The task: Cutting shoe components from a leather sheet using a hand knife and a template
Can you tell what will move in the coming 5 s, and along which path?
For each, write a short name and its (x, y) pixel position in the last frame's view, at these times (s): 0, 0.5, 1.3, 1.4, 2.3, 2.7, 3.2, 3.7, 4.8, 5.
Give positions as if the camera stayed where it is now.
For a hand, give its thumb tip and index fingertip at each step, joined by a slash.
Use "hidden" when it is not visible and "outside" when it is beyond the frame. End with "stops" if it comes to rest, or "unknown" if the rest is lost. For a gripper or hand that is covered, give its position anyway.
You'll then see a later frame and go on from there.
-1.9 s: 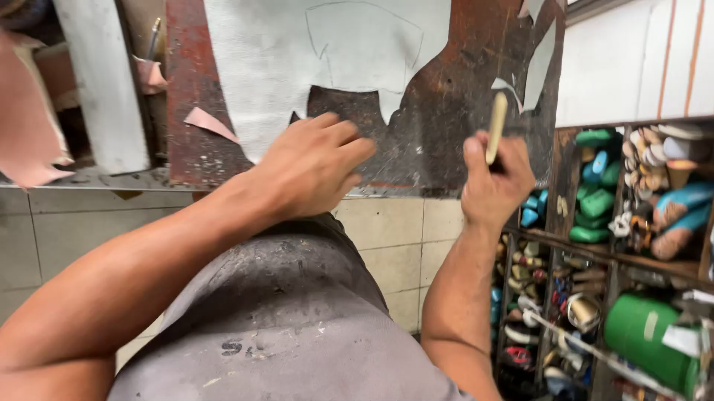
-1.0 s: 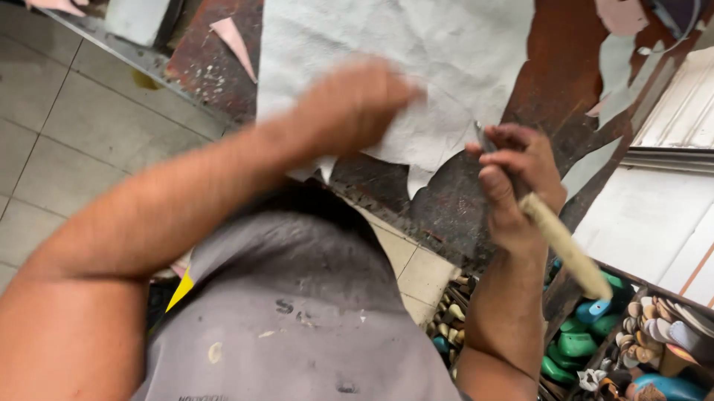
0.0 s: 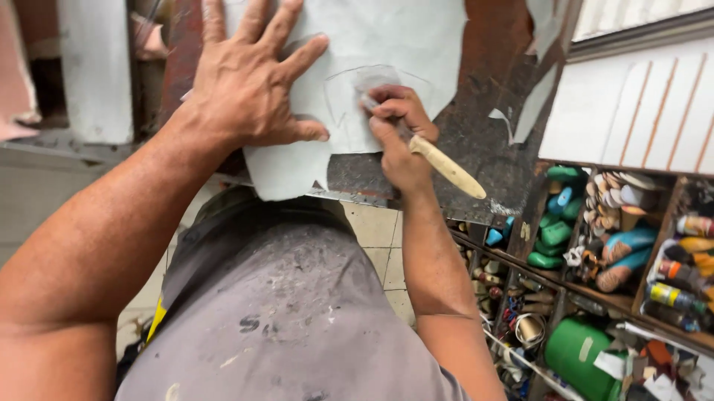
hand knife with cream handle: (422, 146) (483, 214) (481, 206) (471, 207) (545, 186) (566, 199) (587, 212) (581, 210) (571, 204) (522, 205)
grey rectangular sharpening stone: (97, 61) (97, 61) (97, 61) (123, 34) (537, 159) (566, 185) (555, 186) (546, 184) stops
left hand: (332, 136)/(323, 35) (330, 139)/(320, 36) (256, 74)/(238, 57) (177, 70)/(144, 49) (452, 185)/(458, 152) (490, 209)/(507, 177) (464, 213)/(489, 174) (462, 213)/(483, 179) stops
right hand: (382, 113)/(383, 110) (462, 175)/(466, 174) (449, 187)/(459, 175) (448, 199)/(456, 167) (533, 186)/(546, 175) (554, 197)/(541, 193) (551, 196)/(546, 188) (525, 190)/(539, 194) (515, 202)/(516, 192) (551, 177)/(540, 173)

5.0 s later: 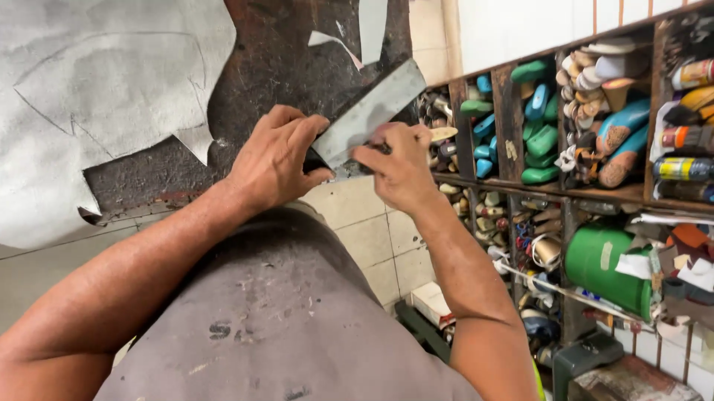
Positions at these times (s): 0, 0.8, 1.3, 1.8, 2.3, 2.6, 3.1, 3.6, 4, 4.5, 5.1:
hand knife with cream handle: (415, 137) (445, 135) (466, 124) (391, 198) (418, 181) (413, 165) (371, 208) (367, 215) (348, 175) (451, 122) (467, 102)
right hand: (436, 91)/(418, 92) (398, 135)/(375, 138) (421, 113)/(404, 109) (390, 164)/(395, 132) (408, 127)/(405, 111) (400, 125)/(402, 108) (365, 165)/(360, 139) (375, 152)/(372, 125) (356, 169)/(353, 146) (420, 124)/(401, 115) (403, 113)/(426, 103)

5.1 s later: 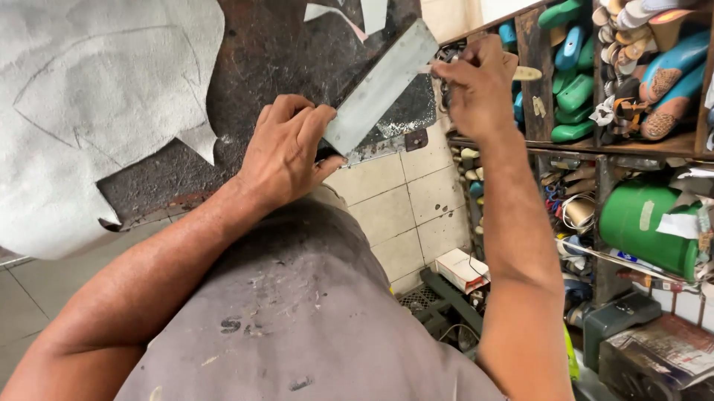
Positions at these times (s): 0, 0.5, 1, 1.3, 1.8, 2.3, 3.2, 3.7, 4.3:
hand knife with cream handle: (485, 72) (479, 83) (449, 103) (470, 91) (397, 129) (445, 69) (397, 179) (372, 158) hidden
right hand: (414, 91)/(439, 77) (388, 98)/(399, 89) (418, 100)/(401, 93) (402, 109)/(410, 100) (392, 141)/(385, 123) (385, 98)/(399, 104) (388, 147)/(386, 129) (371, 161)/(366, 129) (403, 127)/(398, 100)

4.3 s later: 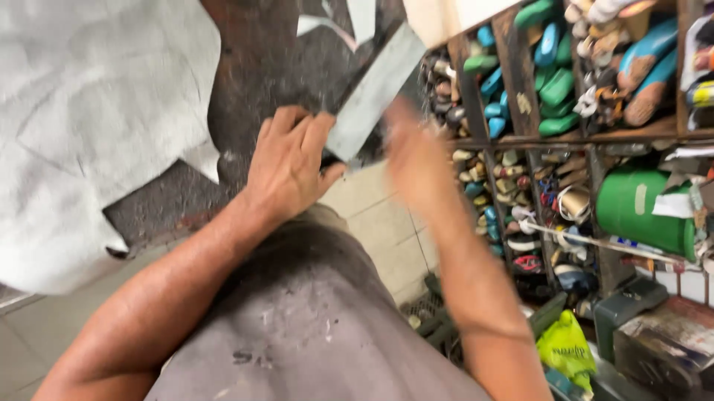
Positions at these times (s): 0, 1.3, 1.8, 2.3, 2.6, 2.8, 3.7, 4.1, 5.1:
hand knife with cream handle: hidden (407, 55) (402, 76) (396, 102) (392, 117) (283, 183) (105, 128) (88, 174) (58, 201)
grey rectangular sharpening stone: (375, 91) (329, 84) (326, 94) outside outside outside outside stops
left hand: (340, 169)/(329, 122) (291, 106)/(294, 92) (291, 127)/(288, 105) outside outside outside (82, 189)/outside (76, 197)/(2, 137) (50, 212)/outside
right hand: (402, 124)/(395, 98) (401, 86)/(386, 65) (462, 45)/(456, 3) (449, 60)/(472, 31) (379, 146)/(351, 103) (237, 170)/(216, 148) (51, 147)/(35, 149) (25, 171)/(10, 176) (7, 184)/outside

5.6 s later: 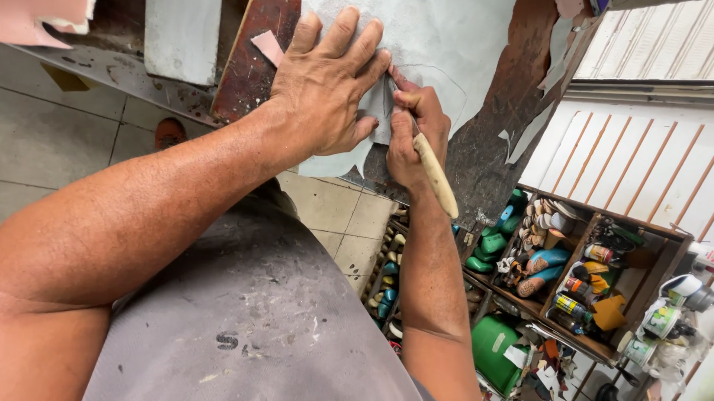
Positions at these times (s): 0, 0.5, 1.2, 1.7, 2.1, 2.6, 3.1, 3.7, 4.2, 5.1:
hand knife with cream handle: (422, 145) (416, 163) (418, 183) (427, 191) (433, 184) (422, 184) (410, 175) (389, 178) (398, 201) (435, 183)
left hand: (375, 121)/(383, 47) (373, 122)/(384, 47) (372, 123)/(381, 46) (371, 125)/(382, 50) (375, 129)/(384, 52) (377, 131)/(405, 84) (394, 89)/(389, 82) (388, 95)/(393, 77) (396, 98)/(407, 78) (393, 99)/(406, 86)
right hand: (401, 108)/(394, 100) (394, 123)/(391, 121) (398, 148)/(395, 151) (402, 155)/(397, 157) (418, 144)/(412, 139) (408, 145)/(403, 138) (401, 133)/(394, 128) (391, 141)/(387, 135) (397, 161)/(391, 156) (416, 143)/(406, 138)

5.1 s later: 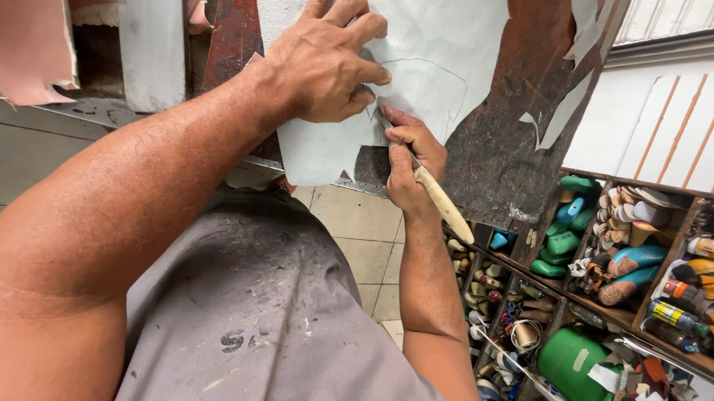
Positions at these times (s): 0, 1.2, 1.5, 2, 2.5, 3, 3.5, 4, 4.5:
hand knife with cream handle: (422, 175) (447, 216) (489, 212) (464, 93) (462, 40) (471, 42) (481, 51) (499, 44) (520, 49)
left hand: (369, 95)/(381, 81) (373, 93)/(387, 72) (363, 79)/(357, 61) (362, 98)/(355, 35) (372, 77)/(355, 46) (387, 66)/(364, 11) (390, 75)/(369, 20) (395, 73)/(371, 20) (389, 72)/(367, 20)
right hand: (395, 136)/(384, 132) (410, 189)/(406, 193) (451, 194)/(448, 189) (412, 86)/(403, 89) (404, 59)/(404, 68) (423, 50)/(427, 62) (432, 52)/(436, 61) (449, 50)/(455, 54) (469, 49)/(479, 54)

